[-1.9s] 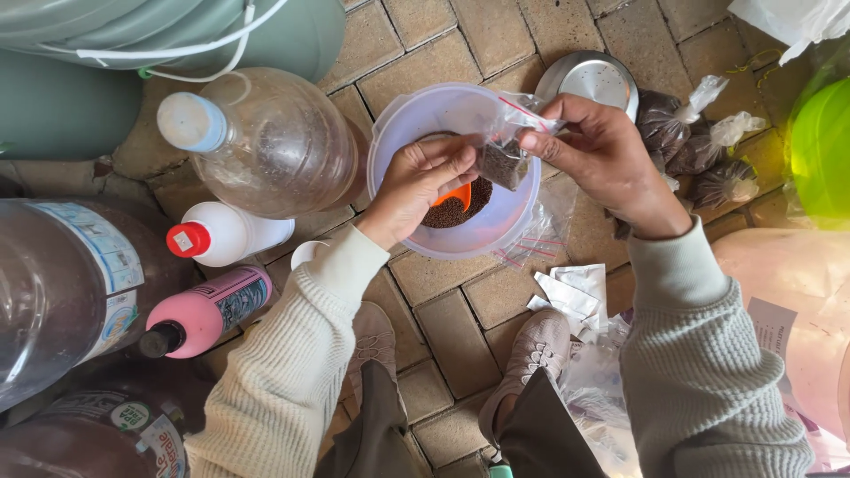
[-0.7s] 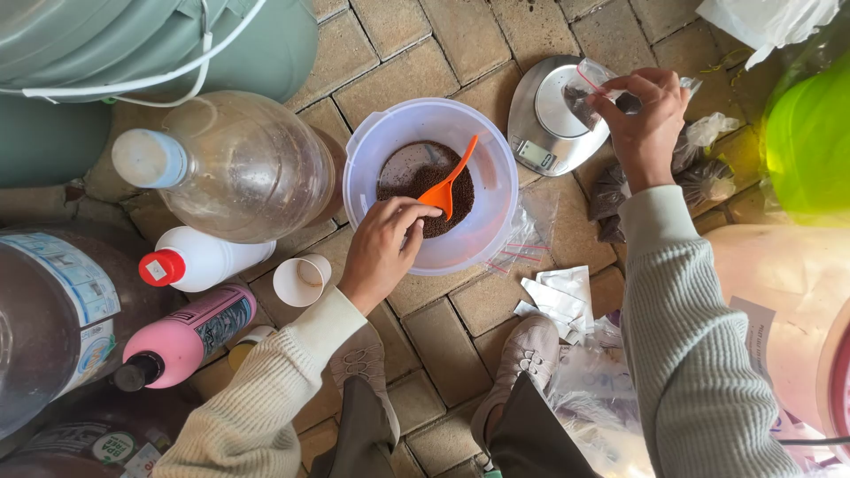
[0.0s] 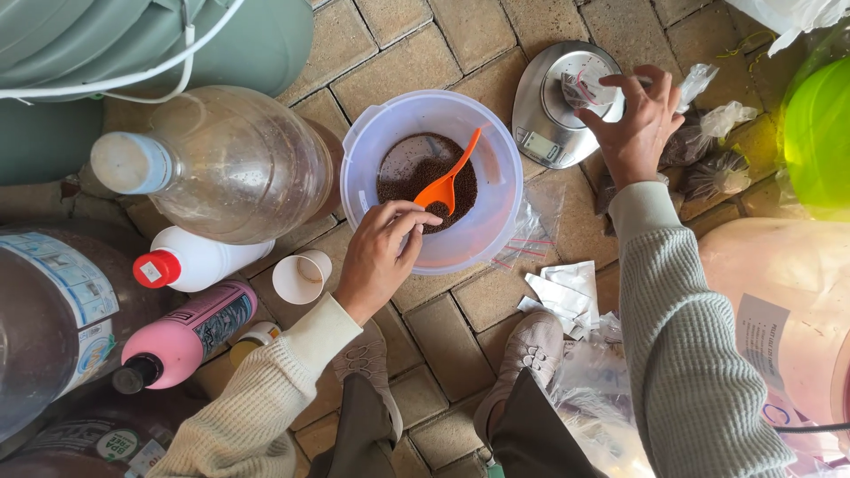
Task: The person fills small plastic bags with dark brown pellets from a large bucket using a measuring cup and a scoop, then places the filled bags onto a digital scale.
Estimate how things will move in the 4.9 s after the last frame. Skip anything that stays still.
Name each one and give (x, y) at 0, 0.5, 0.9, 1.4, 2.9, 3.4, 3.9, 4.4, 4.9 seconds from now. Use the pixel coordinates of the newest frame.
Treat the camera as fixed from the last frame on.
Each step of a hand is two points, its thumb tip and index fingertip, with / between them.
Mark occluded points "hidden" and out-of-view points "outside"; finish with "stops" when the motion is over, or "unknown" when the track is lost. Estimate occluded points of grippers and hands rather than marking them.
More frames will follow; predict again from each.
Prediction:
small zip bag of pellets: (584, 90) (546, 105) (554, 108) (579, 98) (579, 98) (579, 98) (596, 122) (468, 295) (399, 317)
small clear zip bag: hidden hidden hidden hidden (482, 285) (456, 291) (440, 302) (400, 278) (373, 291)
left hand: (420, 228)/(432, 220) (390, 211)/(396, 200) (392, 214)/(398, 204) (392, 222)/(399, 214) (465, 295)/(465, 279) (470, 312)/(462, 286) (423, 310)/(422, 300) (376, 288)/(378, 274) (370, 303)/(359, 276)
right hand: (580, 117)/(607, 86) (547, 123)/(580, 93) (568, 108)/(573, 111) (579, 130)/(605, 100) (509, 292)/(512, 289) (516, 244)/(526, 236) (618, 123)/(627, 120) (494, 291)/(491, 280) (413, 319)/(418, 310)

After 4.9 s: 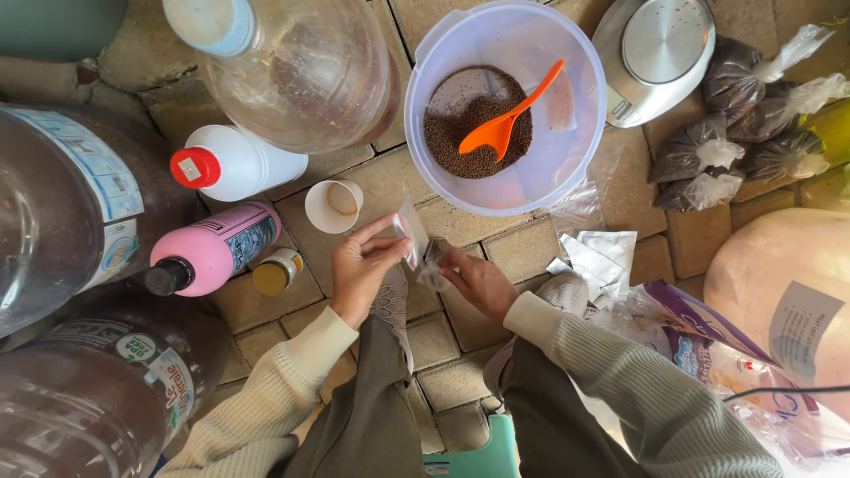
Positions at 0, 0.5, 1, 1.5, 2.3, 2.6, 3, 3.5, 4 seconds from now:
small clear zip bag: (410, 234) (448, 248) (476, 248) (472, 256) (451, 240) (453, 245) (459, 244) (545, 129) (494, 133)
left hand: (408, 245)/(397, 216) (461, 261)/(460, 219) (473, 247)/(472, 210) (475, 250)/(473, 213) (462, 256)/(449, 209) (458, 255)/(445, 205) (444, 254)/(446, 222) (504, 158)/(509, 138) (482, 127)/(483, 146)
right hand: (445, 269)/(450, 261) (464, 254)/(467, 252) (488, 245)/(479, 247) (489, 242)/(479, 248) (464, 249)/(458, 253) (468, 254)/(458, 256) (476, 259)/(480, 256) (556, 153)/(570, 156) (538, 135)/(523, 139)

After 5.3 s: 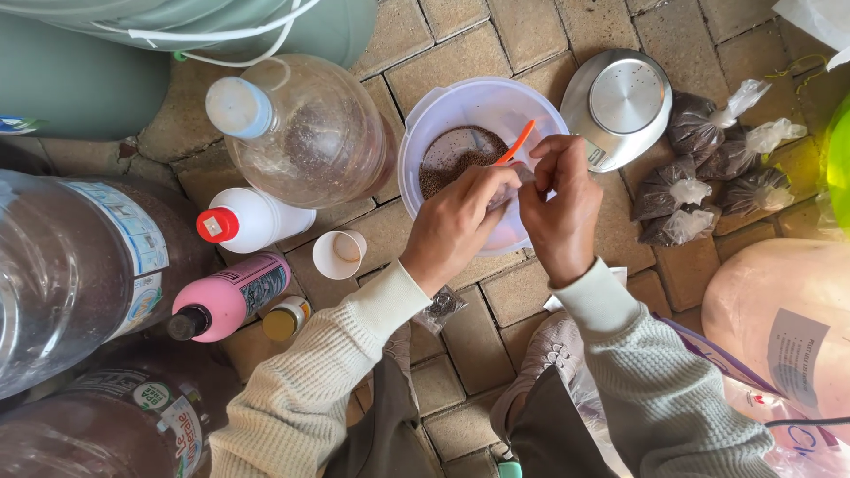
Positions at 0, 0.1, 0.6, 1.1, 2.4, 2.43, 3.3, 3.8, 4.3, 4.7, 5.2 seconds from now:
small clear zip bag: (513, 183) (515, 176) (483, 182) (478, 185) (512, 175) (509, 174) (475, 170) (487, 179) (483, 170) (478, 163) (470, 172)
orange plastic scoop: (503, 161) (503, 161) (503, 161) (503, 161) (577, 178) (580, 177) (547, 163) (533, 177) (512, 153) (512, 148) (513, 175)
left hand: (499, 199)/(508, 178) (498, 187)/(504, 168) (476, 183)/(488, 143) (489, 214)/(487, 141) (536, 188)/(517, 137) (533, 186)/(512, 135) (481, 193)/(470, 147) (503, 199)/(493, 156) (499, 191)/(486, 154) (493, 182)/(476, 142) (488, 195)/(476, 154)
right hand: (523, 179)/(541, 154) (520, 180)/(539, 147) (500, 186)/(511, 141) (490, 177)/(502, 140) (515, 185)/(511, 168) (516, 190)/(517, 175) (604, 164)/(607, 159) (588, 163)/(581, 166) (547, 141)/(570, 169) (568, 150)/(558, 139) (540, 180)/(541, 178)

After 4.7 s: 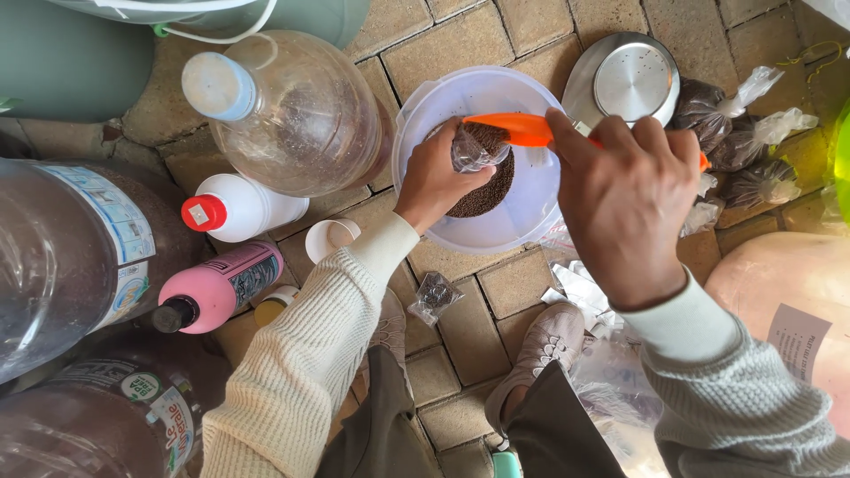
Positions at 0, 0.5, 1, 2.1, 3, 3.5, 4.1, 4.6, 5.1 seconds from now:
small clear zip bag: (477, 147) (468, 157) (477, 154) (496, 141) (499, 149) (497, 133) (492, 147) (470, 148) (496, 149)
orange plastic scoop: (511, 129) (512, 161) (490, 179) stops
left hand: (492, 168)/(475, 126) (487, 182)/(474, 139) (497, 177)/(482, 134) (493, 145)/(498, 99) (485, 154)/(493, 119) (480, 121)/(483, 110) (473, 155)/(483, 125) (493, 171)/(485, 122) (462, 136)/(483, 133)
right hand: (571, 133)/(560, 122) (541, 166)/(542, 163) (508, 142)/(516, 140) (509, 140)/(520, 116) (519, 154)/(525, 113) (519, 153)/(521, 147) (506, 161)/(515, 137) (500, 149)/(505, 145) (533, 140)/(531, 129)

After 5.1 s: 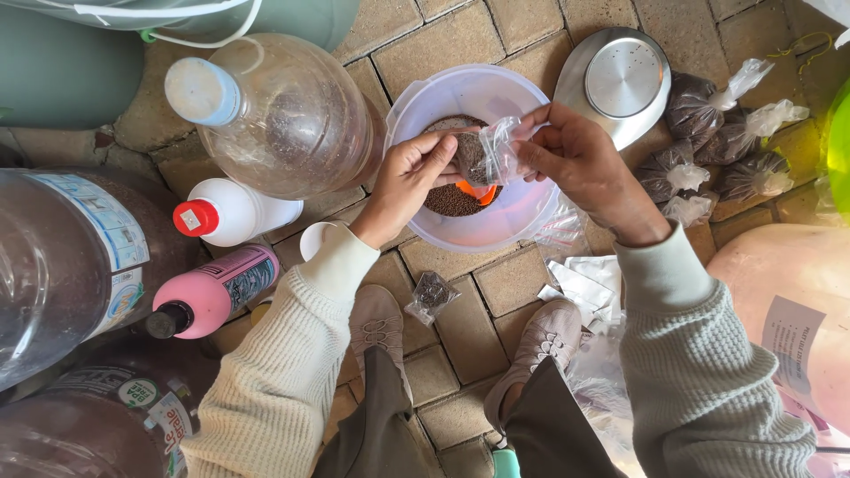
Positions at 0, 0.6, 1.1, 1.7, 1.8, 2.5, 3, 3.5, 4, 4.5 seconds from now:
small clear zip bag: (486, 154) (608, 100) (633, 83) (618, 86) (619, 82) (619, 82) (619, 82) (629, 102) (477, 144) (466, 160)
left hand: (452, 141)/(473, 138) (453, 161)/(462, 146) (422, 207)/(429, 199) (420, 222)/(426, 215) (416, 221)/(421, 214) (407, 220)/(412, 212) (408, 220)/(412, 214) (467, 177)/(471, 166) (483, 156)/(466, 112) (459, 147)/(455, 114)
right hand: (523, 145)/(521, 133) (639, 97)/(639, 97) (654, 83)/(654, 80) (642, 87)/(649, 86) (657, 85)/(661, 90) (678, 88)/(682, 96) (632, 95)/(659, 88) (660, 98)/(658, 109) (506, 131)/(519, 135) (485, 186)/(474, 167)

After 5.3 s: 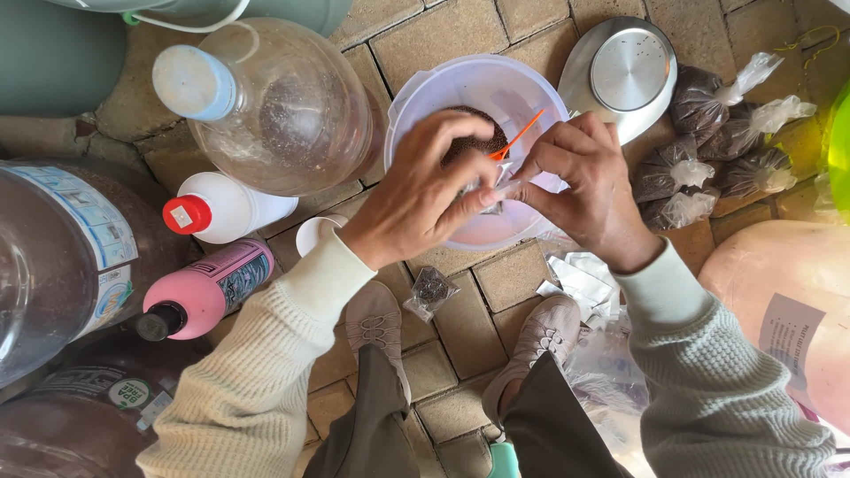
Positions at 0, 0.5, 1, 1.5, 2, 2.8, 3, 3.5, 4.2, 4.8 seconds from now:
small clear zip bag: (494, 190) (463, 177) (448, 169) (419, 158) (415, 157) (467, 158) (475, 159) (474, 160) (461, 162) (506, 180)
orange plastic scoop: (499, 155) (499, 155) (499, 155) (471, 157) (476, 163) (519, 128) (527, 136) (555, 113) (466, 198) (466, 198)
left hand: (497, 205)/(484, 179) (467, 204)/(467, 125) (471, 188)/(449, 132) (445, 174)/(415, 123) (440, 172)/(413, 119) (487, 180)/(467, 115) (492, 180)/(473, 116) (493, 183)/(475, 123) (468, 180)/(440, 122) (502, 192)/(505, 139)
right hand: (507, 200)/(516, 177) (457, 216)/(465, 189) (488, 156)/(487, 141) (491, 142)/(498, 149) (504, 142)/(496, 146) (599, 132)/(582, 112) (619, 151)/(592, 119) (609, 124)/(615, 101) (494, 176)/(493, 169) (536, 179)/(513, 189)

